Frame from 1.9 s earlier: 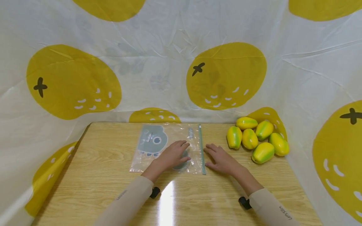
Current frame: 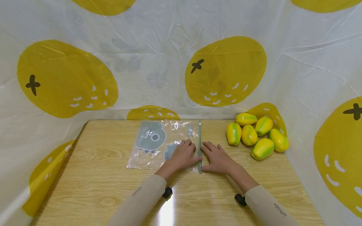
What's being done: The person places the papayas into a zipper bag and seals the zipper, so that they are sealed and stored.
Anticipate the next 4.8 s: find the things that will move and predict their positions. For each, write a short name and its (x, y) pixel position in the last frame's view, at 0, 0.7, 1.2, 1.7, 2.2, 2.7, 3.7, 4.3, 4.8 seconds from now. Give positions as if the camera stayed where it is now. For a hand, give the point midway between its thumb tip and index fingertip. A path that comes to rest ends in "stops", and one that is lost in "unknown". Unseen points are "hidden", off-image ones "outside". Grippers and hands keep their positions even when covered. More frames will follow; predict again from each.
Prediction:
left hand: (202, 156) (201, 156) (199, 153) (198, 149) (195, 149) (194, 147) (193, 148) (198, 148) (201, 152)

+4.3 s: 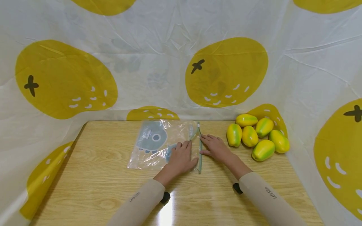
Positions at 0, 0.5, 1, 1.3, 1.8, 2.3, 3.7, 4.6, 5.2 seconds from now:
left hand: (198, 149) (201, 153) (198, 153) (198, 154) (199, 155) (200, 155) (196, 156) (189, 155) (188, 156)
right hand: (204, 145) (204, 145) (204, 145) (204, 146) (204, 146) (204, 147) (204, 147) (203, 150) (201, 153)

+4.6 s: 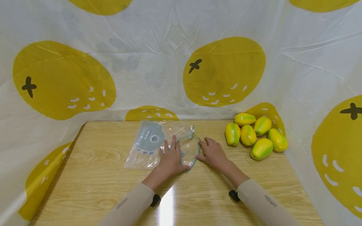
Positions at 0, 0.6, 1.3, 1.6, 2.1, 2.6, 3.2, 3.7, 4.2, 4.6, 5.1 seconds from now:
yellow-green papaya: (232, 134) (232, 134) (232, 134) (232, 134) (232, 134) (230, 134) (225, 138) (224, 139) (215, 140) (206, 144) (198, 144)
right hand: (201, 150) (200, 152) (206, 146) (222, 135) (235, 131) (232, 132) (229, 138) (229, 138) (220, 140) (211, 143) (204, 144)

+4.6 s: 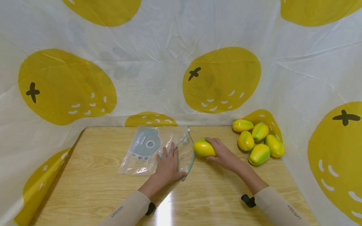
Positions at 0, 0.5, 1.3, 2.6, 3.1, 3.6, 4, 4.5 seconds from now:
yellow-green papaya: (205, 149) (196, 149) (191, 148) (181, 143) (178, 143) stops
right hand: (210, 148) (203, 149) (198, 149) (195, 146) (192, 146) (191, 146) (202, 146) (227, 145)

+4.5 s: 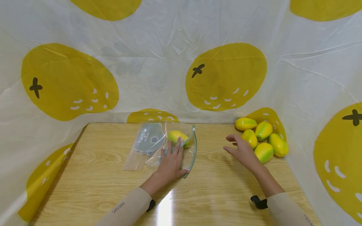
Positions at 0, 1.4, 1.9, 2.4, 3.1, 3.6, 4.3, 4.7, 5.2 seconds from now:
yellow-green papaya: (264, 153) (262, 158) (256, 161) (253, 162) (243, 159) (226, 151) (208, 143) (203, 143) (196, 145)
right hand: (230, 143) (267, 158) (262, 160) (258, 162) (251, 160) (232, 152) (214, 143) (209, 143) (203, 144)

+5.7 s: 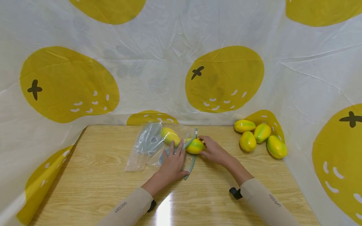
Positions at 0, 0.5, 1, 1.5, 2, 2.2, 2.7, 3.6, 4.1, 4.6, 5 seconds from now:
yellow-green papaya: (193, 146) (189, 145) (186, 143) stops
yellow-green papaya: (248, 141) (248, 141) (248, 141) (248, 141) (248, 141) (248, 141) (248, 141) (245, 141) (243, 142) (231, 144) (217, 148)
right hand: (202, 145) (201, 146) (201, 144) (202, 143) (226, 137) (240, 137) (255, 137) (249, 141) (249, 143) (237, 145) (225, 149)

